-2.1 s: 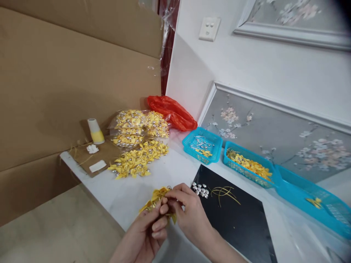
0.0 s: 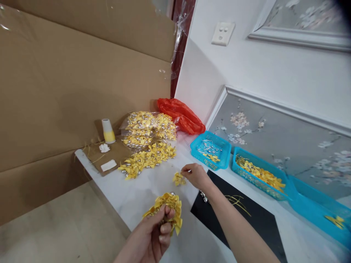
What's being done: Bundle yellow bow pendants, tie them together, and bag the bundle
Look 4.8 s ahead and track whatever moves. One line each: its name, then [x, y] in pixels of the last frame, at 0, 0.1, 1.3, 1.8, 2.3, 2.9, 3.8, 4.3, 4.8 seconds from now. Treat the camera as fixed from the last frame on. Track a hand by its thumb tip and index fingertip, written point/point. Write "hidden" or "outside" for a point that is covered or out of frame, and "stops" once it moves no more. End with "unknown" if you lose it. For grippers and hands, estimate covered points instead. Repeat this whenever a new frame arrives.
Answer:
bundle of yellow bow pendants: [166, 207] [166, 206] [170, 205] [168, 203] [166, 205] [164, 199] [167, 210] [169, 210] [164, 207]
yellow bow pendant: [179, 178] [183, 179] [195, 182] hidden hidden hidden hidden hidden hidden
yellow bow pendant: hidden hidden [198, 220] hidden hidden [197, 214] [183, 231] [194, 192] hidden
left hand: [168, 209]/[168, 208] [169, 208]/[169, 208] [172, 207]/[174, 206] [174, 206]/[176, 204] [175, 208]/[176, 205] [164, 205]/[169, 198] [170, 216]/[171, 207] [171, 214]/[174, 209] [169, 215]/[170, 210]
right hand: [183, 173]/[180, 174] [186, 173]/[181, 174] [196, 173]/[194, 175] [182, 212]/[171, 204] [180, 216]/[169, 198] [205, 226]/[197, 231] [180, 220]/[171, 230] [199, 195]/[190, 192] [180, 219]/[165, 215]

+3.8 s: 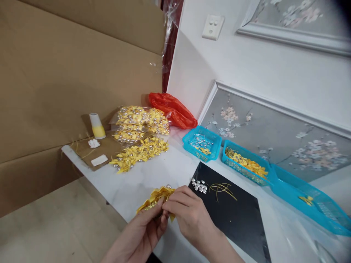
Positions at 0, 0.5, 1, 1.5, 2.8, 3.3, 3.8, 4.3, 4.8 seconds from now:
bundle of yellow bow pendants: [157, 199] [160, 199] [155, 197] [156, 196] [148, 196] [159, 193] [161, 192] [156, 192] [152, 196]
yellow bow pendant: [172, 215] [182, 181] hidden hidden hidden hidden hidden hidden hidden
yellow bow pendant: hidden hidden hidden hidden [167, 149] [185, 171] hidden hidden hidden
left hand: [161, 205]/[162, 197] [162, 203]/[165, 198] [160, 204]/[161, 199] [160, 206]/[161, 201] [151, 200]/[155, 198] [162, 196]/[165, 190] [164, 197]/[165, 192] [161, 199]/[160, 191] [152, 200]/[153, 199]
right hand: [169, 206]/[161, 215] [187, 183]/[179, 182] [170, 206]/[156, 203] [168, 207]/[155, 204] [169, 145]/[170, 149] [186, 165]/[185, 170] [171, 200]/[166, 204] [167, 204]/[160, 204] [165, 147]/[165, 147]

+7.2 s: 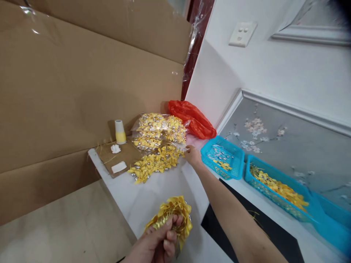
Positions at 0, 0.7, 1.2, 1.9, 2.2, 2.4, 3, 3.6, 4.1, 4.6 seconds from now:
bundle of yellow bow pendants: [172, 215] [182, 213] [188, 224] [178, 220] [174, 220] [175, 217] [178, 210] [179, 216] [177, 217] [175, 218]
yellow bow pendant: [180, 153] [217, 212] [213, 250] hidden hidden hidden hidden hidden hidden hidden
yellow bow pendant: hidden hidden hidden [179, 152] [178, 153] [183, 157] [192, 193] hidden hidden hidden
left hand: [172, 220]/[178, 218] [183, 221]/[185, 211] [192, 234]/[192, 223] [180, 230]/[182, 221] [176, 227]/[181, 223] [177, 225]/[181, 218] [183, 221]/[181, 205] [184, 227]/[182, 214] [184, 229]/[182, 219] [181, 225]/[182, 218]
right hand: [183, 150]/[185, 148] [220, 201]/[208, 200] [207, 232]/[192, 220] [186, 154]/[181, 150] [179, 153]/[180, 151] [187, 155]/[188, 155] [193, 205]/[192, 214] [197, 231]/[186, 230] [189, 231]/[189, 229] [190, 214]/[181, 222]

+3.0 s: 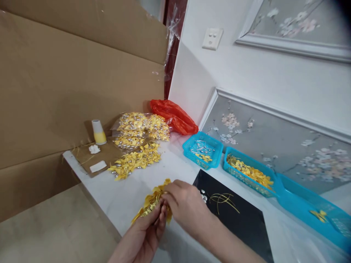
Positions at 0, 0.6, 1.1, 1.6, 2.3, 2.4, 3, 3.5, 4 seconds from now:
bundle of yellow bow pendants: [154, 201] [155, 206] [153, 207] [150, 207] [135, 203] [135, 202] [141, 199] [155, 200] [157, 201]
yellow bow pendant: hidden hidden hidden hidden hidden [154, 158] [163, 183] [177, 190] hidden
left hand: [159, 210]/[159, 197] [160, 215]/[159, 204] [160, 216]/[158, 209] [156, 214]/[157, 207] [136, 210]/[139, 201] [135, 209]/[140, 201] [145, 203]/[148, 193] [160, 205]/[161, 194] [163, 208]/[166, 199]
right hand: [167, 194]/[167, 202] [169, 215]/[160, 216] [164, 217]/[163, 216] [163, 201]/[155, 209] [151, 165]/[147, 169] [156, 158]/[152, 156] [168, 172]/[170, 179] [172, 202]/[164, 202] [170, 207]/[163, 200]

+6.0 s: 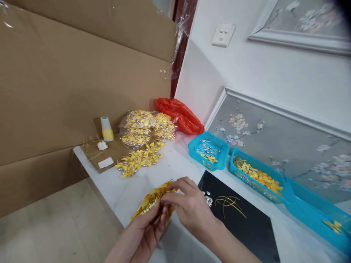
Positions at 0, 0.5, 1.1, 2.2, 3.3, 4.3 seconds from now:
bundle of yellow bow pendants: [154, 199] [152, 202] [147, 199] [152, 200] [151, 203] [150, 202]
left hand: [159, 206]/[160, 196] [158, 209]/[160, 201] [142, 207]/[147, 199] [156, 205]/[158, 197] [155, 211]/[154, 204] [153, 208]/[156, 201]
right hand: [169, 199]/[161, 202] [165, 209]/[158, 211] [165, 172]/[161, 174] [180, 176]/[183, 179] [164, 210]/[159, 214] [169, 167]/[169, 172]

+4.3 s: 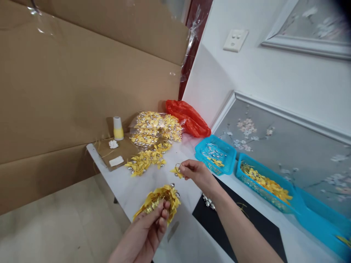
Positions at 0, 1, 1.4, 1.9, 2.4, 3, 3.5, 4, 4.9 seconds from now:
bundle of yellow bow pendants: [160, 201] [169, 204] [167, 207] [168, 206] [176, 200] [178, 198] [171, 202] [169, 201] [183, 203]
yellow bow pendant: hidden hidden [161, 162] [174, 169] [191, 196] hidden hidden hidden hidden
yellow bow pendant: hidden hidden hidden hidden hidden hidden hidden [165, 152] [196, 188]
left hand: [163, 207]/[166, 201] [175, 213]/[176, 208] [167, 215]/[170, 212] [169, 210]/[172, 208] [178, 206]/[180, 201] [175, 209]/[179, 197] [171, 207]/[171, 199] [171, 207]/[171, 203] [186, 211]/[186, 203]
right hand: [179, 167]/[179, 172] [183, 215]/[178, 219] [167, 162]/[164, 157] [177, 165]/[177, 167] [190, 213]/[186, 214] [194, 215]/[186, 214] [175, 154]/[173, 151] [170, 147]/[170, 149] [197, 212]/[193, 216]

